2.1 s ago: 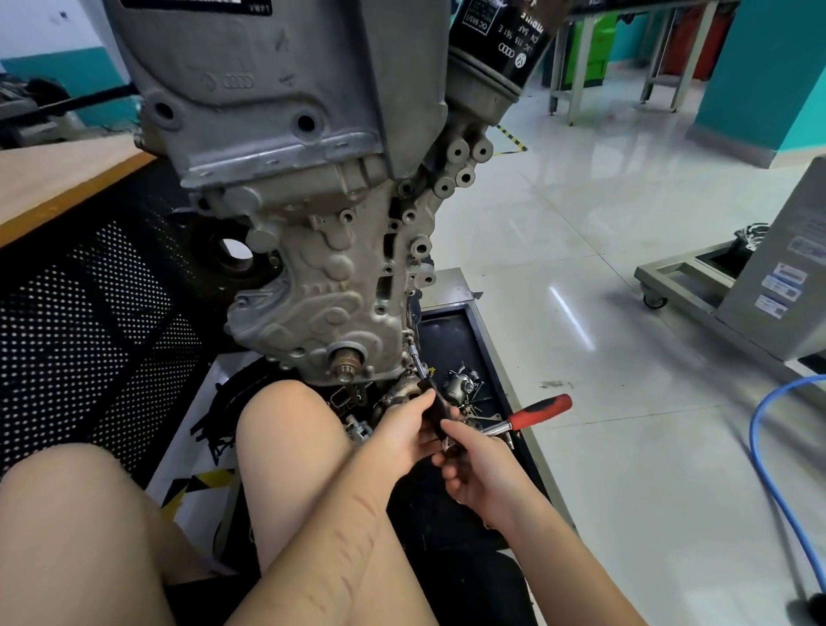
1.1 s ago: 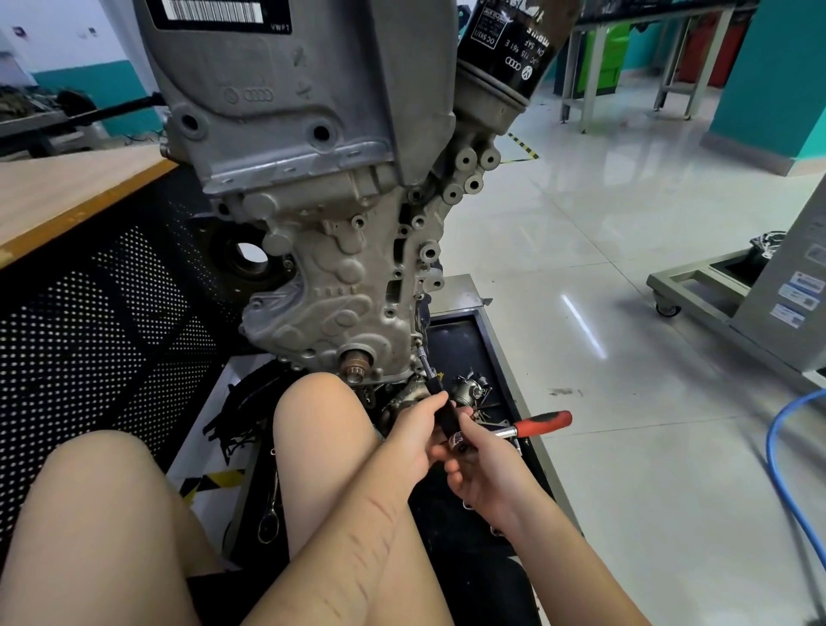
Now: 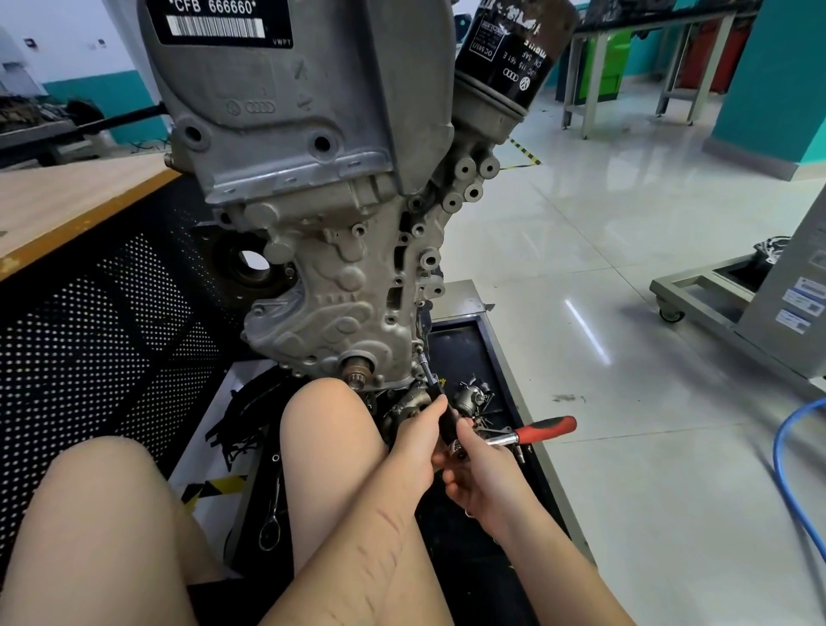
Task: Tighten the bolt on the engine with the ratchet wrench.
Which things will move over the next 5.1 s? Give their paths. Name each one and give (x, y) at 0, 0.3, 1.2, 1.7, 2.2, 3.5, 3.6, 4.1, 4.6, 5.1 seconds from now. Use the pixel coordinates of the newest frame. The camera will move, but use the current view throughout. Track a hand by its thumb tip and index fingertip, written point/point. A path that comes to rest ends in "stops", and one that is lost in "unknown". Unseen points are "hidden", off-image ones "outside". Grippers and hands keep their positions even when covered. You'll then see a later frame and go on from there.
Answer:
red-handled ratchet wrench with extension: (505, 439) (488, 421) (497, 418) (511, 436) (484, 414) (481, 420) (492, 421) (507, 447) (498, 422) (508, 439)
right hand: (450, 420)/(439, 436) (439, 425)/(448, 439) (449, 418)/(451, 436) (462, 417)/(448, 438) (444, 417)/(457, 427) (440, 421)/(451, 435) (446, 419)/(445, 442) (461, 422)/(439, 442) (451, 417)/(449, 440) (463, 418)/(445, 436)

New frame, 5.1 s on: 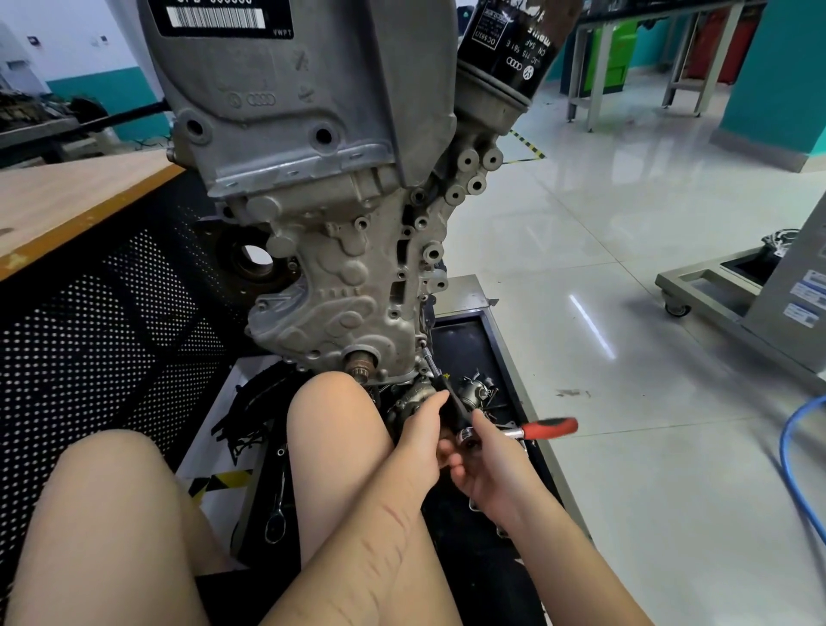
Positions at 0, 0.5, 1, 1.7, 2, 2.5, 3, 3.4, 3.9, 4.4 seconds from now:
red-handled ratchet wrench with extension: (511, 432) (488, 410) (511, 428) (495, 423) (501, 430) (503, 422) (473, 416) (507, 430) (477, 416) (486, 414)
right hand: (466, 412)/(449, 430) (450, 413)/(454, 427) (465, 410)/(454, 433) (446, 418)/(435, 442) (452, 416)/(439, 442) (455, 409)/(441, 432) (443, 415)/(444, 433) (463, 408)/(442, 417) (450, 410)/(446, 439) (458, 403)/(452, 434)

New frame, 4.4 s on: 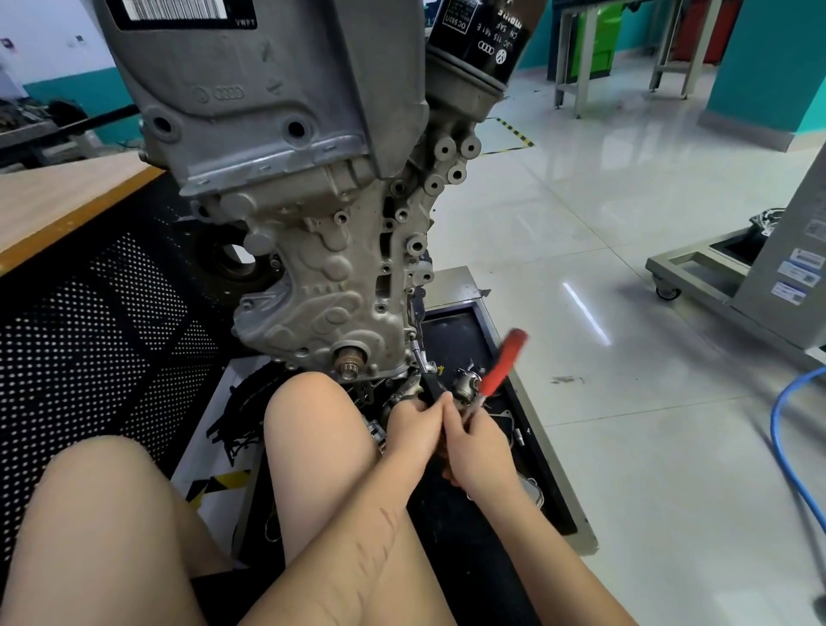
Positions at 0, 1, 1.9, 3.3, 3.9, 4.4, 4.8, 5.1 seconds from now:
red-handled ratchet wrench with extension: (475, 404) (480, 399) (457, 400) (498, 409) (501, 417) (466, 400) (499, 414) (497, 410)
left hand: (447, 392)/(444, 419) (429, 407)/(446, 367) (434, 406)/(446, 374) (434, 415)/(447, 368) (429, 416)/(452, 370) (437, 409)/(451, 374) (431, 416)/(452, 367) (433, 414)/(451, 368)
right hand: (447, 395)/(442, 426) (452, 392)/(450, 418) (436, 396)/(441, 404) (468, 399)/(438, 431) (469, 405)/(440, 433) (444, 392)/(442, 405) (470, 402)/(438, 435) (469, 399)/(446, 439)

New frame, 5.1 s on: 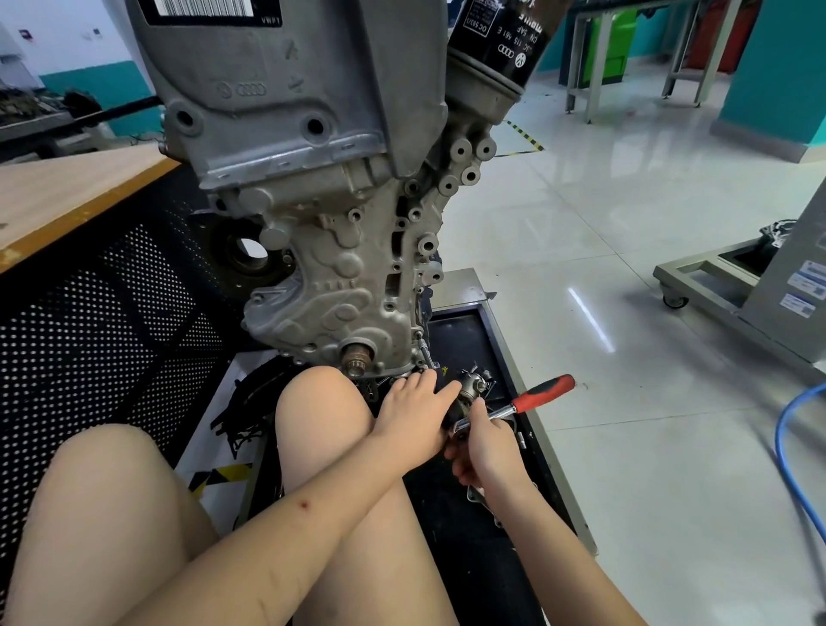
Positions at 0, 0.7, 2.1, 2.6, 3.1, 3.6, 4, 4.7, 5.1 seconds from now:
red-handled ratchet wrench with extension: (502, 412) (494, 402) (508, 422) (470, 397) (503, 415) (508, 432) (501, 440) (488, 406) (504, 405)
right hand: (475, 399)/(451, 438) (468, 391)/(451, 425) (478, 402)/(448, 424) (448, 391)/(454, 399) (472, 405)/(442, 433) (476, 417)/(447, 431) (478, 417)/(450, 428) (464, 407)/(454, 434) (471, 400)/(458, 424)

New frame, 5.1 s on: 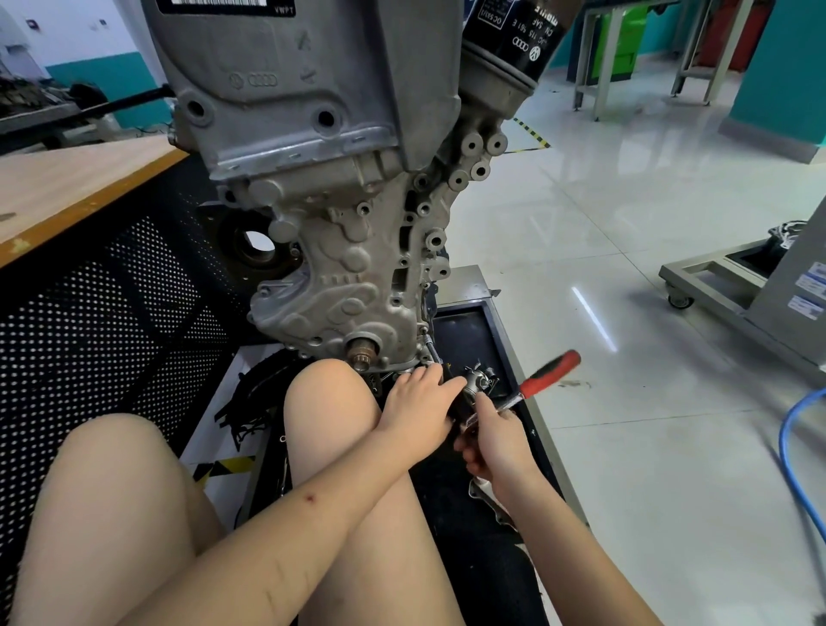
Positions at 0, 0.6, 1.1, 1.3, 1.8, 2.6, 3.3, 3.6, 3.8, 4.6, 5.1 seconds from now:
red-handled ratchet wrench with extension: (510, 401) (481, 398) (506, 400) (467, 403) (475, 404) (469, 401) (507, 400) (470, 401) (459, 402) (499, 401) (481, 432)
left hand: (449, 403)/(467, 362) (445, 402)/(461, 364) (446, 409)/(463, 361) (450, 399)/(462, 369) (444, 401)/(459, 366) (454, 405)/(466, 371) (449, 404)/(469, 361) (453, 402)/(465, 372) (453, 400)/(465, 376) (451, 413)/(463, 368) (431, 366)/(437, 373)
right hand: (477, 396)/(464, 420) (461, 399)/(457, 417) (468, 396)/(460, 418) (455, 399)/(457, 401) (453, 401)/(454, 423) (458, 397)/(459, 405) (471, 405)/(459, 423) (457, 402)/(462, 408) (452, 396)/(466, 398) (468, 401)/(462, 419) (451, 428)/(453, 454)

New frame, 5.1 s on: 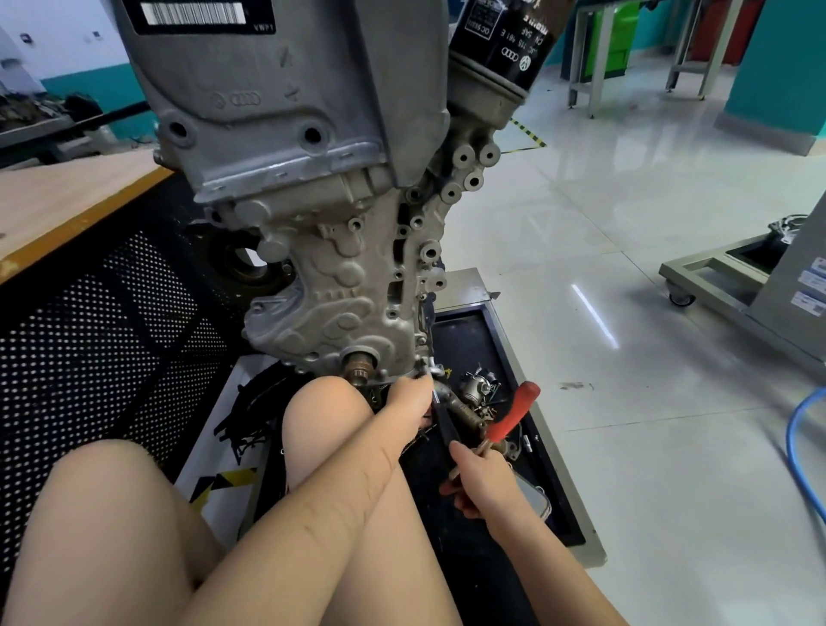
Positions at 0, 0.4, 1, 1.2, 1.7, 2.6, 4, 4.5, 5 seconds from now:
red-handled ratchet wrench with extension: (481, 447) (487, 450) (501, 467) (511, 445) (444, 382) (307, 412) (316, 526) (323, 490) (336, 499)
left hand: (429, 378)/(436, 385) (423, 374)/(437, 380) (418, 352)/(424, 357) (399, 342)/(407, 350) (303, 300)/(314, 315) (169, 339)/(185, 350) (287, 394)/(292, 400) (301, 380)/(294, 384) (306, 383)/(302, 386)
right hand: (451, 444)/(453, 471) (453, 446)/(452, 458) (457, 457)/(455, 457) (473, 411)/(454, 425) (349, 394)/(349, 376) (188, 450)/(197, 423) (279, 527)/(286, 486) (292, 487)/(293, 461) (308, 493)/(318, 459)

